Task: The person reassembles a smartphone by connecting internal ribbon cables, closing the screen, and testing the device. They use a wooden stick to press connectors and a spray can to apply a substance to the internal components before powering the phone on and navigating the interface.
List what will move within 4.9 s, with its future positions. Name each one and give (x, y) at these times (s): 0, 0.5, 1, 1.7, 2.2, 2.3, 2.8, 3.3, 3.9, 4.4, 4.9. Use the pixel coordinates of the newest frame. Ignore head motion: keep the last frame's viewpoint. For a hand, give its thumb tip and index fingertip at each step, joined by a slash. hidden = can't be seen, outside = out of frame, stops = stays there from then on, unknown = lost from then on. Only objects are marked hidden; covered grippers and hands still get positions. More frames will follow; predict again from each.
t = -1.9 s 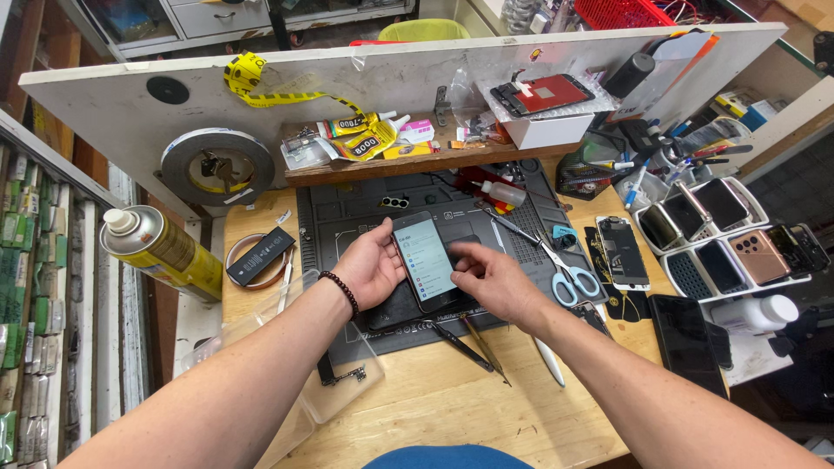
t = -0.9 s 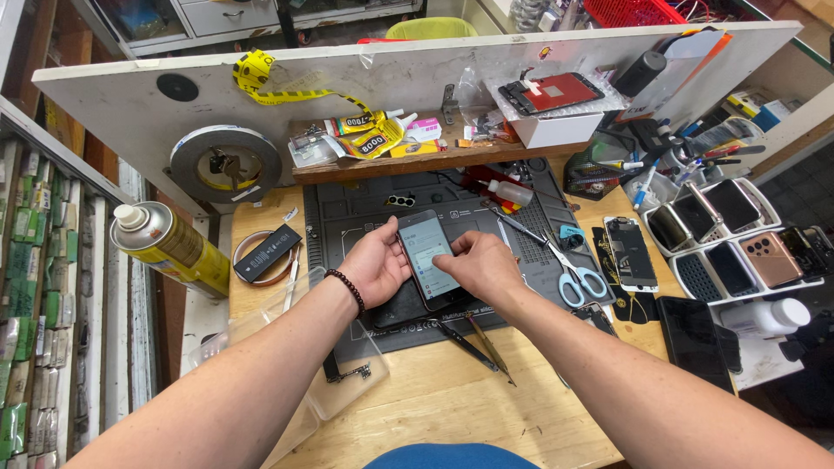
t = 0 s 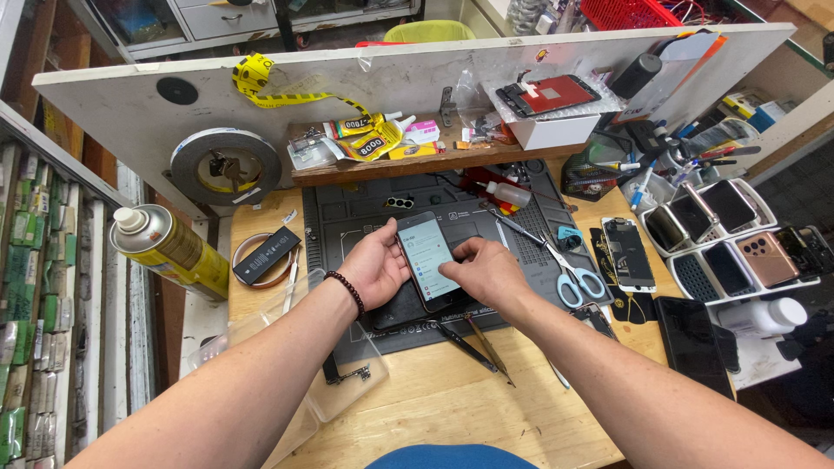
right hand: (441, 269)/(457, 259) (449, 299)/(455, 258) (448, 300)/(455, 257) (449, 298)/(453, 255) (446, 299)/(450, 255) (446, 295)/(455, 248) (437, 296)/(446, 246) (444, 302)/(451, 263) (429, 315)/(448, 245) (429, 318)/(442, 247) (439, 321)/(451, 275)

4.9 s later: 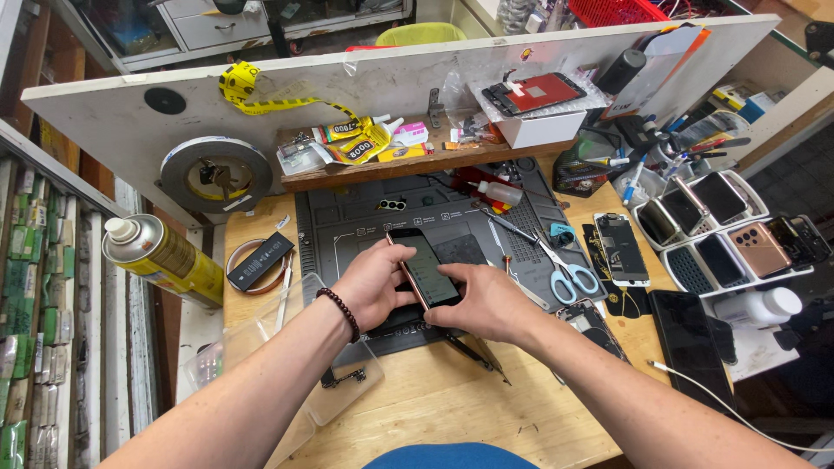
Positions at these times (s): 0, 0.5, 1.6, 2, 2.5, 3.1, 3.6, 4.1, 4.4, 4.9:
left hand: (411, 248)/(415, 244) (414, 268)/(419, 255) (414, 285)/(367, 233) (405, 271)/(378, 237) (409, 264)/(393, 236) (412, 264)/(393, 235) (414, 265)/(397, 237) (408, 271)/(391, 240) stops
right hand: (434, 322)/(446, 275) (448, 293)/(442, 277) (460, 285)/(448, 277) (456, 267)/(450, 269) (472, 269)/(468, 260) (474, 293)/(470, 261) (476, 301)/(470, 261) (481, 297)/(474, 260) (468, 277)/(471, 251) (435, 294)/(435, 280)

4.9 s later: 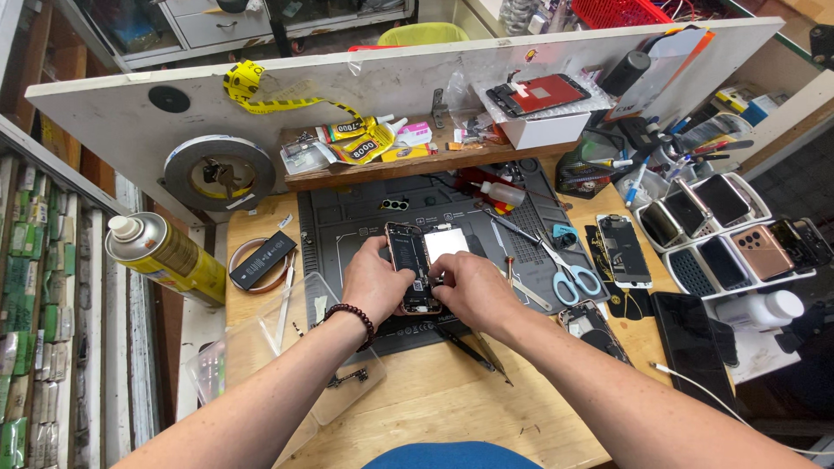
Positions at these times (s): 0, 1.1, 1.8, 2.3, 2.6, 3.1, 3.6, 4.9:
left hand: (410, 276)/(391, 243) (408, 273)/(389, 243) (403, 272)/(391, 255) (406, 278)/(411, 273) (398, 255)/(412, 262) (400, 236)/(419, 237) stops
right hand: (437, 294)/(437, 280) (512, 243)/(515, 237) (463, 277)/(474, 260) (434, 267)/(435, 255) (408, 297)/(427, 260) (443, 284)/(443, 241) (441, 245)/(435, 260) (443, 268)/(438, 260)

